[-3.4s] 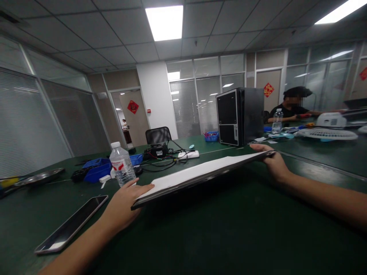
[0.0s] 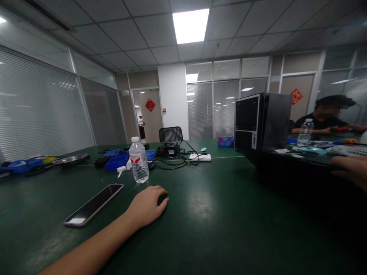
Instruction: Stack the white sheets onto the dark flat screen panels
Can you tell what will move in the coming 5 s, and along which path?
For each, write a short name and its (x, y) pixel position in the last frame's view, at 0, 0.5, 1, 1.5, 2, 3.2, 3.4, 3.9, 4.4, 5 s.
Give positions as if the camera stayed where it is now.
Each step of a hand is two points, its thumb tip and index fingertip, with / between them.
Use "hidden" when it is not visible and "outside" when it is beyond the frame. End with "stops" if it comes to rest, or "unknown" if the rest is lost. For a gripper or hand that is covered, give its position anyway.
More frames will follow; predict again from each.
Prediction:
dark flat screen panel: hidden hidden (220, 212) (210, 232) stops
opaque white sheet: hidden (333, 183) (333, 183) (327, 177) hidden (351, 188) stops
translucent gray-white sheet: hidden hidden hidden hidden hidden (253, 192) (247, 194) (241, 194) (229, 199) (228, 200)
left hand: (168, 198)/(169, 195) (163, 189)/(163, 195) (164, 191)/(163, 189) (164, 194)/(159, 184) (162, 193)/(157, 183) (161, 192)/(159, 186) stops

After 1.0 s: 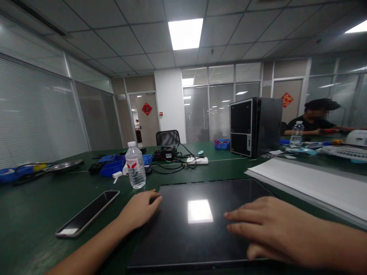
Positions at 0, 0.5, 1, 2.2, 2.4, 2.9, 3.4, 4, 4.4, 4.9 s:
dark flat screen panel: (215, 214) (205, 235) stops
opaque white sheet: (318, 182) (316, 176) hidden (335, 186) stops
translucent gray-white sheet: hidden hidden hidden (248, 193) (243, 195) (237, 195) (225, 201) (224, 202) (223, 202) (216, 198)
left hand: (161, 196)/(160, 194) (161, 199)/(156, 189) (159, 198)/(154, 188) (158, 197)/(156, 190) stops
right hand: (247, 243)/(229, 221) (283, 180)/(284, 172) unknown

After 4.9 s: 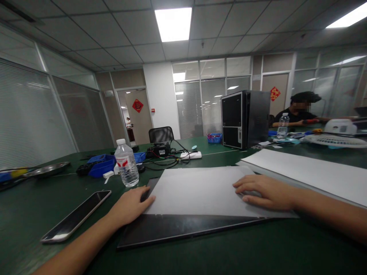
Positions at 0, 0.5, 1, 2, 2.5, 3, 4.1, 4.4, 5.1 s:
right hand: (247, 201)/(236, 195) (249, 203)/(235, 194) (248, 203)/(234, 193) (248, 201)/(235, 193) (247, 200)/(235, 192) (246, 199)/(235, 192) (246, 199)/(234, 191) (245, 199)/(234, 191) (246, 180)/(247, 175)

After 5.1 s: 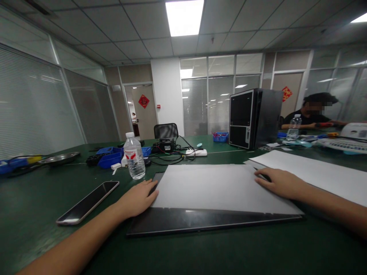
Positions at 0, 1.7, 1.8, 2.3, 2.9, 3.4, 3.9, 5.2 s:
opaque white sheet: (324, 173) (328, 172) (329, 173) (329, 174) (289, 174) (282, 176) (283, 177) (279, 177)
translucent gray-white sheet: (214, 186) (206, 190) stops
right hand: (255, 179)/(255, 175) (270, 172)/(271, 170) (271, 172)/(270, 170) (277, 171)/(270, 168) (256, 184)/(249, 180) (263, 174)/(262, 175) (255, 183)/(252, 182) (258, 179)/(256, 179)

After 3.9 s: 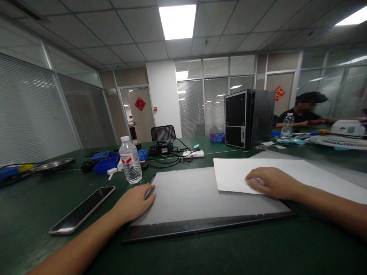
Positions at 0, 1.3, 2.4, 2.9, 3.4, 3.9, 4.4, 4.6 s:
opaque white sheet: (275, 176) (272, 176) (270, 176) (269, 175) (270, 176) (271, 175) (267, 177) (257, 181)
translucent gray-white sheet: (202, 192) (202, 192) (202, 192) (202, 192) (202, 192) (202, 192) (200, 197) (192, 199)
left hand: (155, 194)/(155, 187) (156, 194)/(154, 187) (155, 197)/(154, 187) (155, 196)/(154, 187) (156, 196)/(154, 188) (155, 196)/(155, 187) (158, 195)/(155, 193) (159, 196)/(155, 195)
right hand: (250, 183)/(247, 182) (253, 179)/(251, 179) (252, 180)/(249, 179) (252, 180)/(249, 179) (253, 177)/(251, 174) (251, 176)/(251, 173) (248, 181)/(246, 177) (247, 181)/(242, 177)

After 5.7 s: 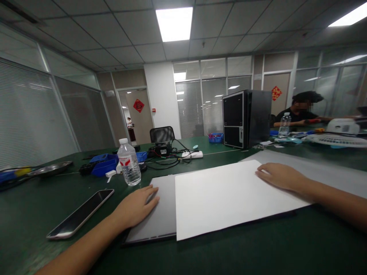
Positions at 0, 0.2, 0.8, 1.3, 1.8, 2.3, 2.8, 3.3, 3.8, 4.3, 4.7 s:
opaque white sheet: (229, 190) (223, 193) (211, 201) (207, 203) stops
right hand: (256, 172)/(259, 171) (254, 173)/(256, 173) (249, 177)/(248, 176) (247, 179)/(244, 177) (247, 180)/(243, 178) (247, 181)/(243, 179) (247, 182)/(243, 179) stops

